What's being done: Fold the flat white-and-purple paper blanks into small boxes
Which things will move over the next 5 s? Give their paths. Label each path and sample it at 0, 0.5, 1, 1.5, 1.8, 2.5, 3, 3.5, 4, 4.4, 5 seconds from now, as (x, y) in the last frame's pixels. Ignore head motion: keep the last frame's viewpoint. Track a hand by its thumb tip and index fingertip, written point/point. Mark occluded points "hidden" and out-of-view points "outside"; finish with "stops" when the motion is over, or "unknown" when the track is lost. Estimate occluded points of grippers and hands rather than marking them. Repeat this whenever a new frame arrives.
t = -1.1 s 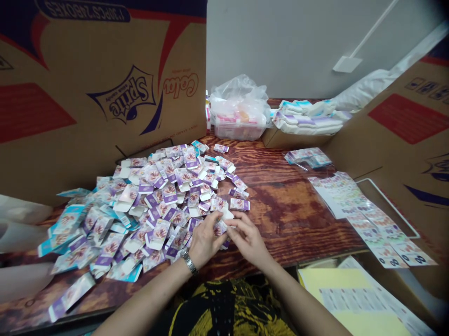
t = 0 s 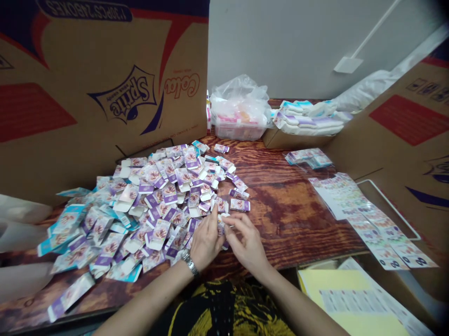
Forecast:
white-and-purple box blank: hidden (224, 230) (227, 225) (222, 221) (223, 224) (220, 226) hidden hidden hidden hidden hidden
white-and-purple box blank: hidden hidden hidden hidden hidden hidden (223, 230) (226, 226) (222, 222) (223, 226) (221, 207)
left hand: (220, 231)/(217, 206) (217, 178)/(197, 147) (232, 241)/(223, 214) (222, 230)/(217, 210) (222, 232)/(222, 218) (220, 227)/(217, 201) (222, 203)/(212, 177) (229, 238)/(223, 214) (221, 231)/(219, 212) (225, 234)/(222, 216) (224, 214)/(213, 186)
right hand: (227, 228)/(220, 220) (230, 227)/(231, 210) (234, 219)/(232, 214) (233, 227)/(229, 217) (231, 228)/(224, 223) (227, 229)/(219, 218) (227, 232)/(229, 212) (233, 221)/(230, 215) (230, 233)/(225, 224) (233, 220)/(227, 217) (234, 221)/(229, 212)

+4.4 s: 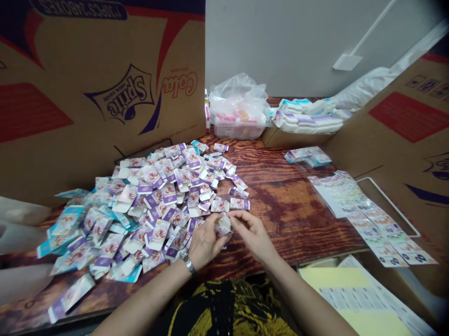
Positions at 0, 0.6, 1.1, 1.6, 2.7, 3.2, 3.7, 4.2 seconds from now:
white-and-purple box blank: (223, 225) (220, 206) hidden hidden hidden hidden hidden hidden
white-and-purple box blank: hidden (225, 230) (225, 230) (225, 224) (221, 224) (216, 202) hidden hidden
left hand: (225, 234)/(221, 216) (224, 213)/(212, 186) (225, 224)/(221, 201) (225, 234)/(223, 220) (222, 232)/(215, 205) (221, 206)/(208, 178) (224, 222)/(220, 199) (225, 235)/(223, 214)
right hand: (232, 220)/(227, 216) (234, 220)/(228, 211) (230, 227)/(230, 213) (231, 222)/(229, 215) (230, 224)/(224, 221) (237, 219)/(235, 201) (227, 231)/(227, 213) (231, 222)/(229, 215)

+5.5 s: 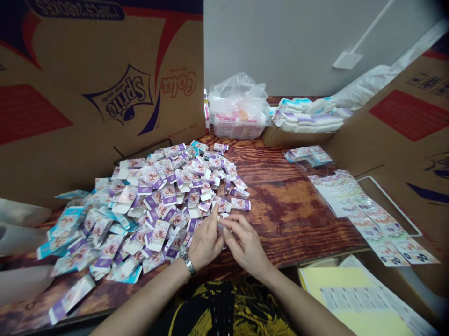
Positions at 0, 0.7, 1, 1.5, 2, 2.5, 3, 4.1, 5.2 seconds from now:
white-and-purple box blank: hidden (225, 230) (226, 227) (222, 224) (223, 223) (220, 226) (205, 183) hidden hidden
left hand: (221, 231)/(219, 205) (222, 217)/(220, 196) (229, 241)/(222, 215) (221, 234)/(220, 215) (222, 233)/(223, 222) (219, 231)/(216, 205) (214, 191)/(197, 163) (226, 248)/(227, 225) (226, 248)/(227, 225)
right hand: (227, 231)/(218, 221) (226, 232)/(227, 214) (231, 222)/(229, 217) (233, 222)/(229, 215) (234, 220)/(227, 215) (228, 228)/(219, 222) (236, 217)/(234, 204) (237, 227)/(234, 218) (239, 227)/(236, 224)

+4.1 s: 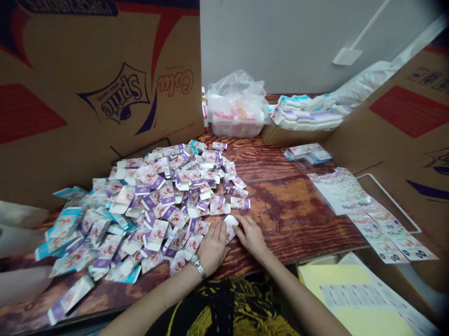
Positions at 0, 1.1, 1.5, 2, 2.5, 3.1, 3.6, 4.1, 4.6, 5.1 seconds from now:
white-and-purple box blank: hidden hidden hidden hidden hidden hidden (227, 232) (232, 230) (229, 228) (227, 220)
left hand: (226, 247)/(226, 224) (226, 247)/(226, 224) (232, 242)/(225, 218) (221, 241)/(227, 223) (224, 233)/(226, 219) (222, 231)/(223, 209) (208, 170)/(186, 139) (232, 244)/(229, 219) (225, 238)/(226, 218) (222, 231)/(224, 216)
right hand: (236, 226)/(233, 217) (238, 225)/(236, 223) (235, 224)/(234, 220) (233, 229)/(229, 220) (231, 231)/(225, 225) (230, 225)/(223, 219) (236, 224)/(236, 208) (239, 224)/(235, 216) (234, 221)/(232, 216) (231, 231)/(225, 225)

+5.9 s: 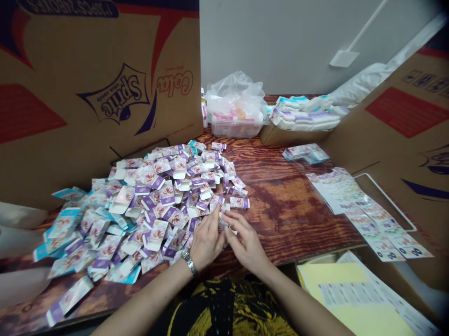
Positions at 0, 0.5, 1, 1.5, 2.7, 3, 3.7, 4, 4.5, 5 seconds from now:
left hand: (222, 225)/(221, 202) (223, 218)/(220, 195) (223, 245)/(225, 227) (230, 243)/(224, 220) (224, 233)/(223, 208) (223, 229)/(221, 205) (228, 238)/(228, 215) (230, 244)/(228, 220) (223, 237)/(225, 219) (225, 233)/(227, 221)
right hand: (229, 228)/(222, 214) (228, 235)/(231, 213) (232, 233)/(235, 223) (237, 225)/(235, 228) (232, 221)/(227, 217) (230, 228)/(222, 216) (230, 233)/(232, 217) (236, 224)/(235, 225) (236, 221)/(234, 223) (236, 224)/(229, 219)

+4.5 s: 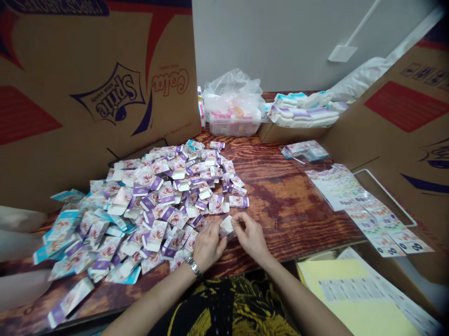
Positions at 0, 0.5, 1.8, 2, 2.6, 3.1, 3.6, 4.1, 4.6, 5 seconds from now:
white-and-purple box blank: hidden hidden hidden hidden (215, 256) (215, 256) (215, 256) (215, 256) (217, 267) (215, 266)
left hand: (223, 236)/(224, 218) (224, 232)/(226, 220) (227, 231)/(227, 210) (224, 241)/(224, 220) (223, 236)/(226, 218) (225, 231)/(227, 220) (223, 230)/(221, 205) (218, 187)/(199, 158) (225, 242)/(223, 219) (224, 235)/(227, 220)
right hand: (235, 219)/(233, 222) (234, 223)/(228, 218) (232, 233)/(234, 217) (237, 224)/(236, 222) (235, 219)/(233, 219) (235, 223)/(227, 217) (230, 222)/(223, 218) (234, 226)/(234, 212) (237, 220)/(238, 222) (234, 220)/(233, 221)

